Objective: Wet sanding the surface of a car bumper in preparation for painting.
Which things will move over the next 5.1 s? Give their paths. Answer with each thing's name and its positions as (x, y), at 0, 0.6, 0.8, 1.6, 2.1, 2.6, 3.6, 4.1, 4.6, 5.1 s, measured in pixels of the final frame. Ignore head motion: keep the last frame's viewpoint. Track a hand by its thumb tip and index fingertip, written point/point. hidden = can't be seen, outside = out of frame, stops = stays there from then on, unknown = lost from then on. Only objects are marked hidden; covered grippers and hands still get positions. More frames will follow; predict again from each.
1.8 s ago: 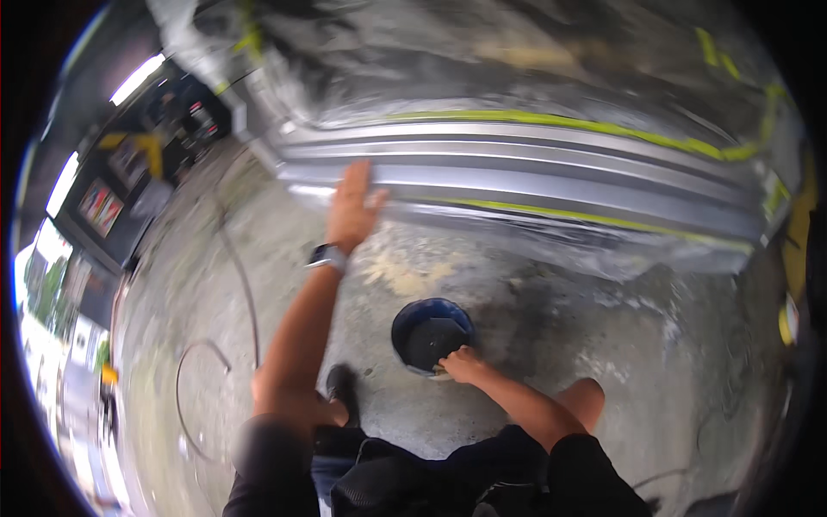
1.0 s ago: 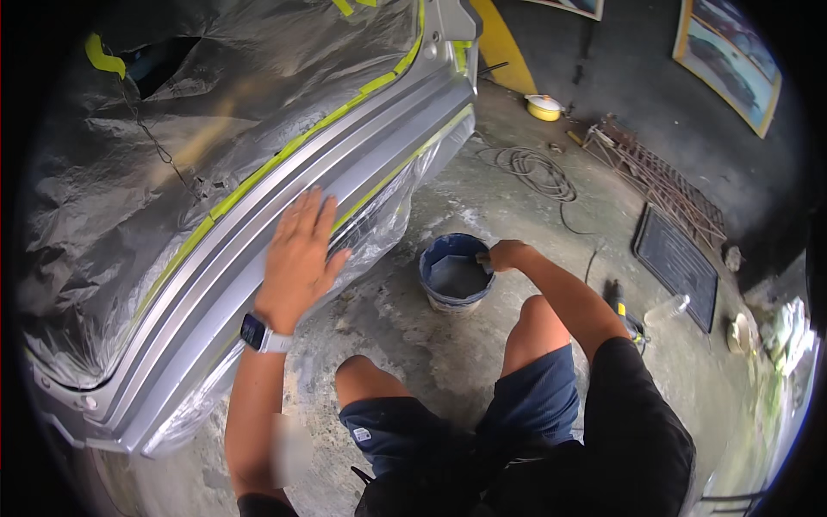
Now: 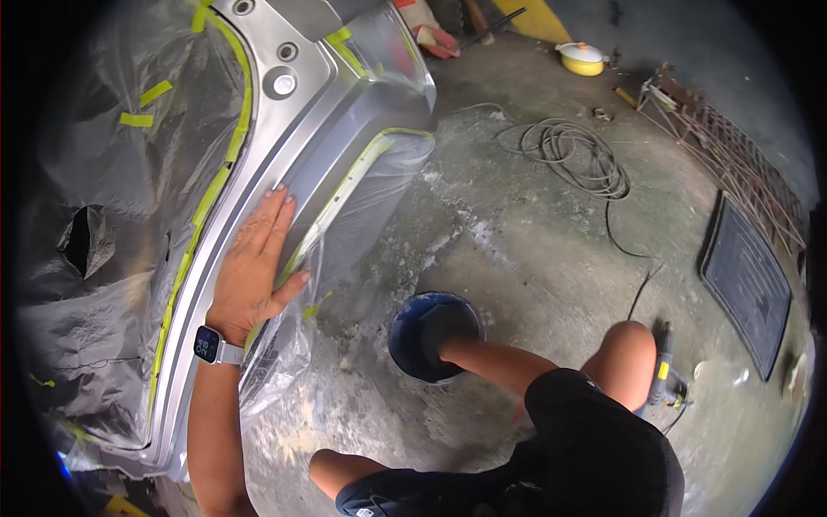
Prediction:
dark sandpaper pad: (436, 226) (414, 112) (373, 118) (415, 106) (429, 118) (415, 112) (387, 117) (347, 125) (365, 113) (292, 181)
left hand: (307, 268)/(288, 197) (309, 279)/(284, 204) (313, 277)/(284, 203) (315, 273)/(289, 202) (314, 273)/(287, 203) (311, 275)/(289, 201) (307, 275)/(289, 200) (303, 267)/(280, 209) (264, 250)/(234, 219) (243, 250)/(222, 228)
right hand: (431, 345)/(436, 340) (397, 150)/(402, 106) (373, 144)/(371, 100) (411, 122)/(410, 90) (432, 133)/(422, 101) (415, 132)/(404, 95) (397, 154)/(376, 100) (368, 145)/(331, 122) (379, 131)/(345, 105) (324, 205)/(285, 180)

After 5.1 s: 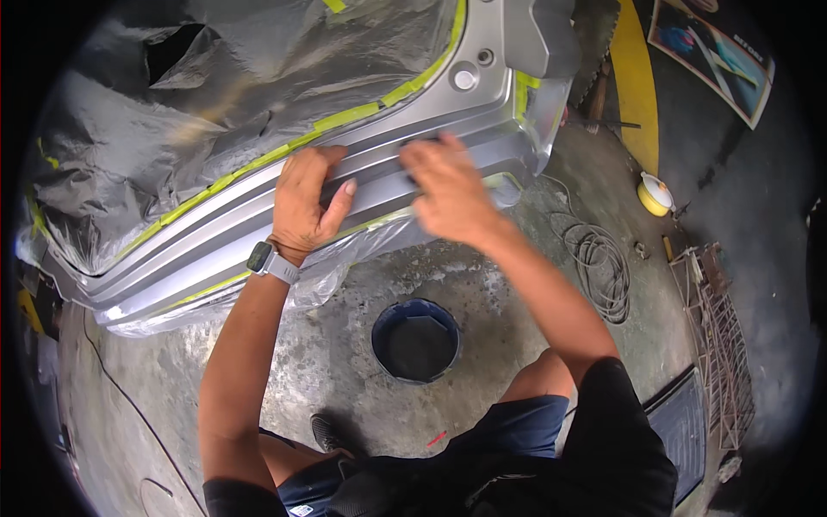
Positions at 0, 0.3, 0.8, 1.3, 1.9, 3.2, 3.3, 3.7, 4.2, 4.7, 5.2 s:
blue water bucket: (415, 341) (415, 341) (415, 341) (415, 341) (415, 341) (415, 341) (415, 341) (417, 342) (453, 338) (541, 307) (541, 307)
dark sandpaper pad: (416, 155) (422, 164) (472, 147) (290, 219) (327, 214) (437, 162) (479, 164) (479, 247) (477, 306) (584, 260) hidden
left hand: (349, 182)/(343, 150) (344, 172)/(337, 144) (270, 200)/(263, 183) (256, 193)/(251, 178) (265, 199)/(260, 184) (263, 204)/(257, 192) (277, 208)/(269, 191) (448, 179)/(472, 144) (461, 174)/(488, 143) (469, 171)/(497, 145) (454, 175)/(482, 145)
right hand: (426, 192)/(412, 150) (426, 196)/(415, 157) (473, 175)/(454, 137) (314, 247)/(288, 212) (366, 248)/(333, 204) (434, 198)/(422, 150) (476, 191)/(475, 148) (446, 325)/(452, 309) (481, 316)/(484, 298) (580, 266)/(585, 258) (519, 318)/(520, 308)

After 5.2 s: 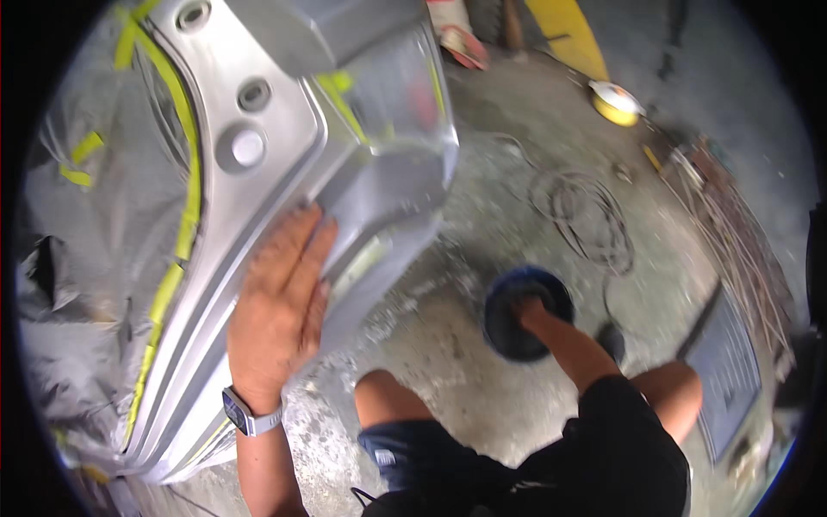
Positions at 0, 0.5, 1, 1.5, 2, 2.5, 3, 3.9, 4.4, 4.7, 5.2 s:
dark sandpaper pad: hidden hidden hidden outside outside outside (360, 26) (396, 34) outside (301, 4) outside
left hand: (312, 281)/(324, 222) (340, 225)/(318, 148) (315, 157)/(304, 140) (264, 203)/(258, 212) (279, 192)/(274, 202) (281, 188)/(273, 195) stops
right hand: (515, 310)/(513, 296) (501, 342)/(496, 343) (516, 333)/(503, 339) outside (366, 51)/(330, 5) (360, 39)/outside (347, 105)/(340, 31) (413, 38)/(388, 22) (385, 6)/outside (323, 41)/(292, 6) (358, 8)/outside

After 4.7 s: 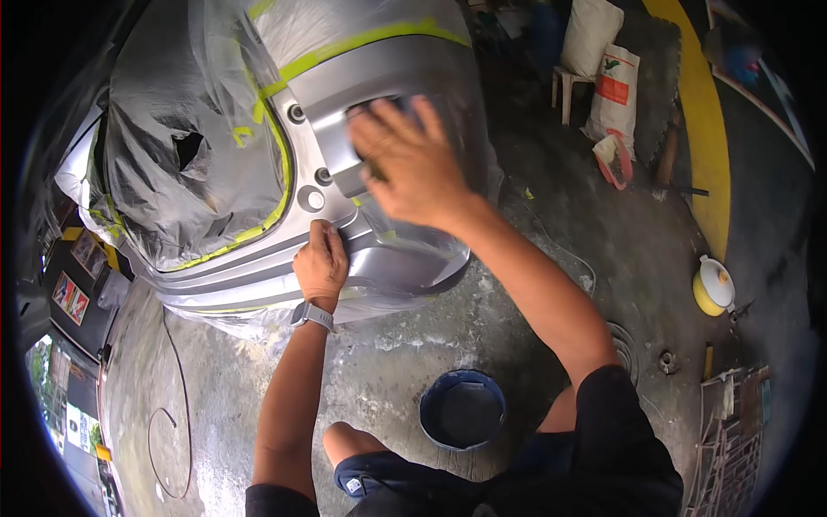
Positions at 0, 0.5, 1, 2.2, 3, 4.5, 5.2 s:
dark sandpaper pad: (372, 123) (409, 100) (425, 165) (450, 158) (481, 248) (453, 362) (478, 423)
left hand: (331, 224)/(328, 225) (334, 225)/(329, 224) (334, 224)/(330, 223) (326, 222)/(323, 224) (325, 220)/(320, 221) (336, 221)/(330, 218) (359, 223)/(341, 206)
right hand: (374, 159)/(369, 120) (399, 144)/(394, 105) (414, 211)/(388, 171) (442, 186)/(456, 150) (468, 250)/(468, 229) (450, 371)/(452, 345) (475, 429)/(481, 422)

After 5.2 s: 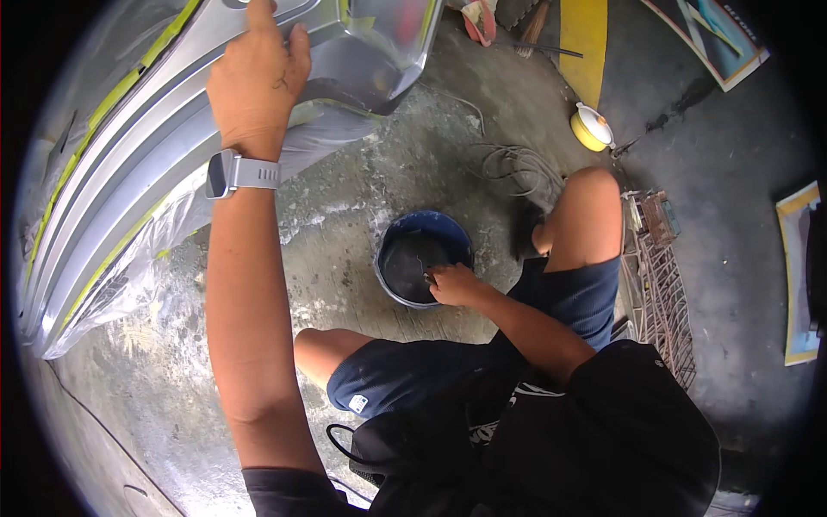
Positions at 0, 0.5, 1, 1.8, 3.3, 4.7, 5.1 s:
blue water bucket: (424, 260) (415, 155) stops
dark sandpaper pad: (430, 275) hidden hidden outside outside outside outside
left hand: (304, 21)/(273, 7) (289, 29)/(259, 16) (360, 212)/(332, 206) outside outside outside outside
right hand: (434, 282)/(432, 274) (413, 271)/(408, 261) (397, 282)/(386, 276) outside outside outside outside

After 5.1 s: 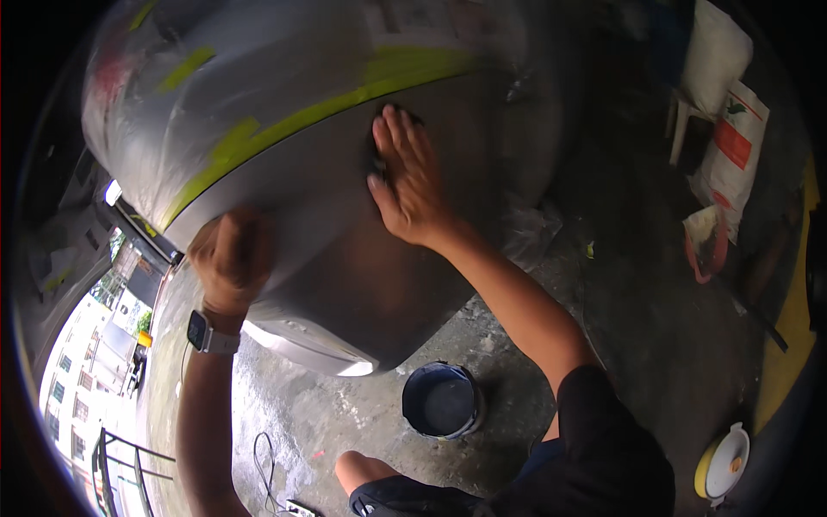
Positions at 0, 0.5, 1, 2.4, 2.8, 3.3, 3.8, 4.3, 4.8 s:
dark sandpaper pad: (384, 145) (384, 190) (417, 175) (486, 88) (490, 89) (491, 86) (438, 365) (477, 301) (519, 222)
left hand: (258, 211)/(254, 209) (269, 214)/(262, 216) (276, 214)/(264, 216) (258, 214)/(249, 219) (256, 218)/(246, 219) (258, 217)/(247, 219) (265, 215)/(253, 209) (281, 213)/(265, 211) (279, 210)/(267, 205)
right hand: (388, 168)/(395, 121) (394, 203)/(390, 155) (424, 191)/(425, 149) (481, 96)/(489, 77) (484, 102)/(494, 80) (485, 93)/(495, 75) (446, 380)/(436, 357) (448, 418)/(454, 411) (508, 224)/(509, 209)

